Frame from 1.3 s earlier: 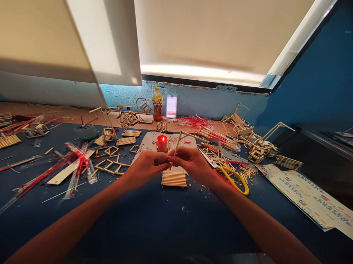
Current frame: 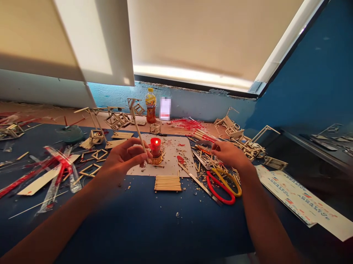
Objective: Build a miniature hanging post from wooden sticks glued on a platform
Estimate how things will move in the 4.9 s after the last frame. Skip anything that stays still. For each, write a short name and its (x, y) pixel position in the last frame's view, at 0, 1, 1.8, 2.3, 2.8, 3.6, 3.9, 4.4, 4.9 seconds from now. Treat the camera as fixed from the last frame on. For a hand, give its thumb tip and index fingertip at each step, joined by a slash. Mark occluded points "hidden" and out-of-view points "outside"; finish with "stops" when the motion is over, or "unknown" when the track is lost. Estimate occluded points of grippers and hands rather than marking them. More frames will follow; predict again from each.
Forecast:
L-shaped wooden stick post with brace: (139, 133) (131, 125) (132, 126) (129, 124) (115, 111) (119, 116) stops
small glue stick stub: hidden hidden hidden (179, 137) (164, 137) stops
left hand: (150, 154)/(147, 149) (146, 148)/(141, 145) (145, 147)/(141, 144) (143, 144)/(139, 142) (140, 128)/(134, 127) (138, 132)/(134, 130) stops
right hand: (210, 151)/(212, 151) (181, 148)/(180, 143) (180, 145)/(181, 141) (175, 134)/(175, 130) (166, 140)/(165, 135) (167, 138)/(166, 137) (167, 139)/(166, 136) (167, 139)/(164, 138) (169, 140)/(164, 139)

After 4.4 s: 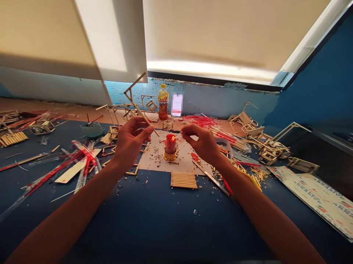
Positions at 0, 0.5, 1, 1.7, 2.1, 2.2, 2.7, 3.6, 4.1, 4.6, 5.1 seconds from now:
L-shaped wooden stick post with brace: (138, 110) (139, 110) (140, 111) (135, 114) (133, 126) (136, 127) (151, 144) (152, 146) (151, 146) (134, 127) (136, 124)
small glue stick stub: (178, 132) (177, 132) (178, 133) (181, 132) (188, 130) (194, 132) (203, 152) (202, 153) (200, 155) (194, 140) (182, 137)
left hand: (156, 127)/(151, 125) (157, 128)/(151, 126) (158, 128)/(152, 129) (156, 128)/(152, 129) (164, 129)/(160, 132) (164, 128)/(161, 132) (174, 143)/(177, 146) (178, 144)/(174, 148) (178, 144)/(175, 147) (167, 129)/(160, 133) (165, 130)/(161, 130)
right hand: (183, 135)/(180, 134) (185, 136)/(180, 135) (184, 136)/(180, 136) (185, 136)/(186, 131) (195, 136)/(199, 128) (199, 136)/(202, 129) (210, 152)/(211, 150) (206, 154)/(210, 151) (201, 157)/(210, 151) (191, 145)/(196, 141) (181, 140)/(183, 138)

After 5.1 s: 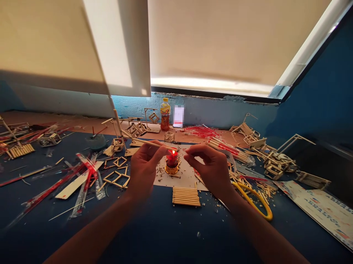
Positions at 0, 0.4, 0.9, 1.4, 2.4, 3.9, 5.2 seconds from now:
L-shaped wooden stick post with brace: (141, 141) (139, 140) (147, 136) (151, 137) (169, 165) (196, 162) (192, 159)
left hand: (168, 145)/(164, 146) (168, 147)/(164, 147) (171, 146)/(166, 146) (170, 147)/(167, 147) (179, 184)/(179, 185) (182, 199)/(183, 190) (180, 185)/(182, 188)
right hand: (184, 155)/(186, 153) (186, 155)/(187, 153) (188, 152)/(185, 148) (189, 152)/(186, 149) (201, 166)/(197, 161) (186, 178)/(185, 169) (184, 179)/(182, 175)

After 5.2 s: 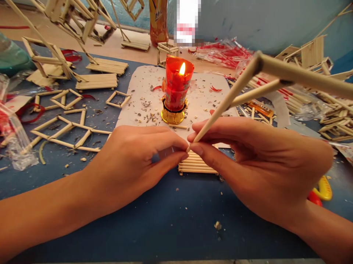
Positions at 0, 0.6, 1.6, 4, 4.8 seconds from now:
L-shaped wooden stick post with brace: (234, 92) (235, 95) (205, 109) (188, 116) (196, 114)
small wooden stick cube frame: (167, 54) (167, 54) (167, 54) hidden (212, 199)
right hand: (197, 143)/(192, 134) (196, 145)/(190, 138) (191, 149)/(175, 144) (185, 152)/(183, 155) (194, 153)/(187, 159)

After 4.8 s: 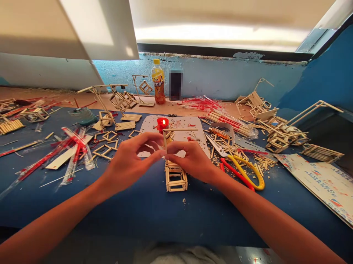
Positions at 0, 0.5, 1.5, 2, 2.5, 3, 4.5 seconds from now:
small wooden stick cube frame: (176, 178) (176, 178) (176, 160) stops
left hand: (166, 152)/(162, 144) (168, 149)/(168, 151) (169, 151)/(169, 151) (170, 151)/(168, 152) (168, 151)/(169, 153) (169, 153)/(169, 155) (168, 159)/(168, 159)
right hand: (167, 156)/(164, 158) (178, 162)/(171, 153) (177, 173)/(172, 153) (176, 175)/(172, 149) (181, 171)/(177, 150) (180, 166)/(176, 148) (181, 171)/(173, 146)

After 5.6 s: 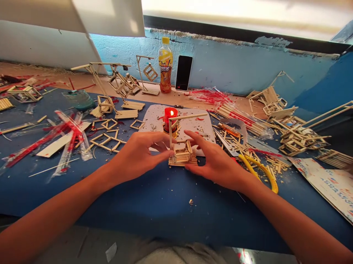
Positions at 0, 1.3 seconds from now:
right hand: (188, 165)/(182, 132) (185, 158)/(180, 135)

